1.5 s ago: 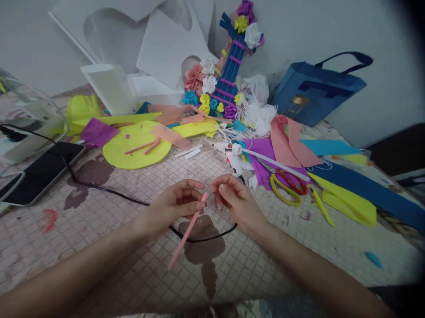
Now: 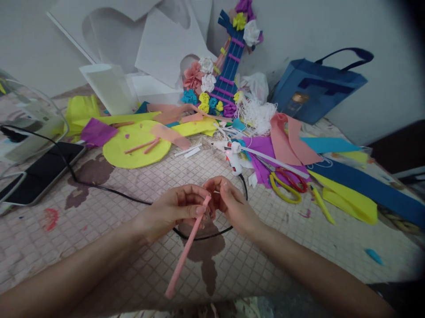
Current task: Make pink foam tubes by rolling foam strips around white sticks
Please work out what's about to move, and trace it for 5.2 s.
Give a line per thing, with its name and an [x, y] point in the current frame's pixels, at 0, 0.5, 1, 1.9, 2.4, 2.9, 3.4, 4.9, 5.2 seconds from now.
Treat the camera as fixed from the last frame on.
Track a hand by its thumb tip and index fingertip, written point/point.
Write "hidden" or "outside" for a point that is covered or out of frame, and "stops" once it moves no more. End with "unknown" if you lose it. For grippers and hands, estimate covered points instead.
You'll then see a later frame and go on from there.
pink foam tube: [189, 246] [186, 243] [191, 233] [194, 240] [190, 237] [190, 201] [186, 188] [187, 225] [188, 232]
left hand: [208, 211]/[209, 199] [201, 200]/[206, 188] [198, 193]/[201, 182] [201, 200]/[208, 181] [198, 197]/[205, 180] [180, 172]/[183, 164] [172, 165]/[170, 159] [205, 203]/[203, 205] [208, 205]/[205, 209]
right hand: [223, 184]/[207, 189] [221, 183]/[223, 195] [214, 188]/[214, 196] [207, 195]/[205, 187] [233, 170]/[234, 192] [229, 173]/[214, 180] [229, 176]/[231, 194] [210, 194]/[207, 195] [207, 195]/[209, 200]

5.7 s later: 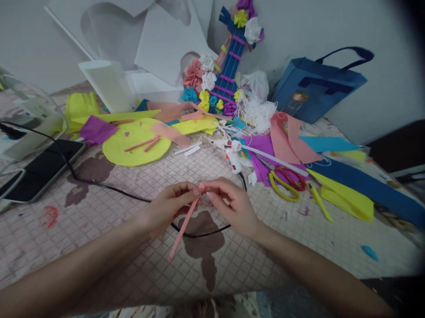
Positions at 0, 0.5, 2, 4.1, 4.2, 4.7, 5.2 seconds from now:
scissors with yellow and red handles: [280, 178] [280, 178] [280, 178] [303, 187] [304, 191] [263, 224] [250, 222]
left hand: [202, 192]/[200, 199] [201, 193]/[201, 195] [209, 207]/[209, 206] [203, 197]/[200, 192] [203, 198]/[202, 191] [205, 201]/[210, 195] [202, 199]/[208, 190]
right hand: [211, 194]/[203, 190] [232, 180]/[235, 185] [214, 195]/[213, 187] [298, 190]/[305, 188] [301, 203]/[305, 194] [261, 241]/[254, 233] [250, 238]/[247, 232]

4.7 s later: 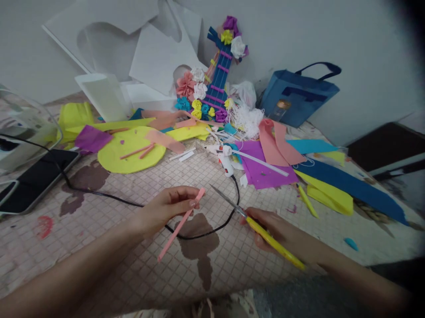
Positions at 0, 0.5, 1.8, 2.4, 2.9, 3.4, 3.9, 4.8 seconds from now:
pink foam tube: [181, 224] [180, 222] [180, 219] stops
scissors with yellow and red handles: [251, 222] [240, 220] [238, 218] [250, 202] [273, 182] stops
left hand: [198, 203]/[203, 197] [196, 201]/[201, 193] [196, 201]/[200, 198] [193, 196]/[195, 187] [193, 195]/[194, 191] stops
right hand: [251, 238]/[246, 231] [241, 236]/[238, 230] [240, 232]/[241, 233] [247, 212]/[252, 200] [274, 184]/[280, 177] [211, 186]/[209, 183] [267, 181]/[261, 180] [186, 277]/[184, 271]

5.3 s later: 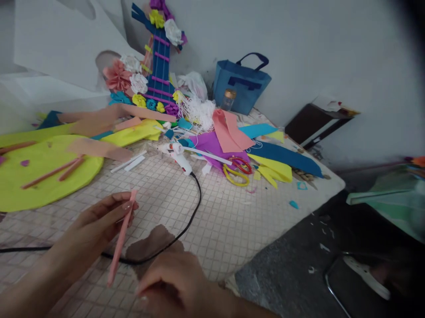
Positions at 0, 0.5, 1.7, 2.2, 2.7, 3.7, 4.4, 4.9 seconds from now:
pink foam tube: [123, 236] [128, 240] [121, 245] [128, 237] [128, 228] [120, 249] [119, 244] [116, 240]
left hand: [136, 208]/[132, 200] [142, 209]/[140, 203] [137, 216]/[131, 215] [138, 220]/[138, 213] [136, 221]/[140, 213] [137, 214]/[139, 213] [131, 208]/[135, 202] [127, 205]/[130, 200]
right hand: outside/[128, 308] [289, 191]/[289, 186] [139, 202]/[142, 207] [157, 183]/[166, 204] [143, 204]/[141, 207] [151, 212]/[128, 211] [184, 168]/[187, 177] [176, 167]/[182, 166]

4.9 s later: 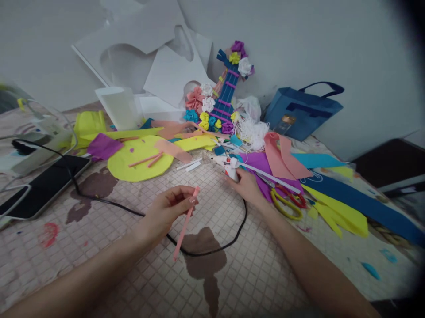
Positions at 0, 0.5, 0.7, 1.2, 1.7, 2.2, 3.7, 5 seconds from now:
pink foam tube: [186, 223] [179, 214] [180, 213] [180, 214] [180, 213] [180, 213] [192, 232] [189, 234]
white hot glue gun: [230, 166] [237, 182] [231, 187] [229, 188] [229, 187] [230, 186] [228, 168] [228, 168]
left hand: [198, 198]/[197, 195] [190, 188]/[189, 186] [190, 189]/[190, 186] [190, 189]/[190, 187] [190, 188]/[190, 186] [189, 188]/[189, 186] [205, 207]/[206, 207] [206, 211]/[205, 211]
right hand: [227, 177]/[231, 178] [234, 198]/[232, 205] [230, 202]/[230, 208] [228, 203]/[223, 198] [228, 202]/[225, 200] [229, 200]/[230, 204] [212, 201]/[203, 199] [213, 202]/[205, 204]

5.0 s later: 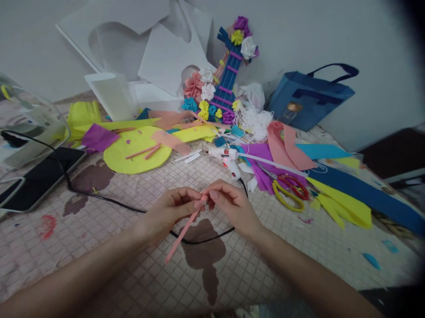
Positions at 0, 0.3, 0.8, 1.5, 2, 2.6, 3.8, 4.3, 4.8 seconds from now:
pink foam tube: [187, 227] [186, 229] [174, 225] [182, 228] [183, 223] [183, 234] [182, 230] [178, 237] [184, 240]
left hand: [205, 203]/[204, 203] [205, 205]/[205, 204] [196, 192]/[195, 196] [200, 200]/[199, 196] [198, 195]/[198, 190] [201, 200]/[199, 197] [197, 196]/[198, 193] [200, 202]/[198, 198] [204, 210]/[201, 205]
right hand: [212, 194]/[203, 196] [212, 196]/[205, 193] [206, 206]/[191, 190] [211, 202]/[197, 193] [211, 205]/[195, 188] [211, 202]/[193, 193] [209, 206]/[197, 187] [211, 203]/[193, 194] [215, 221]/[209, 192]

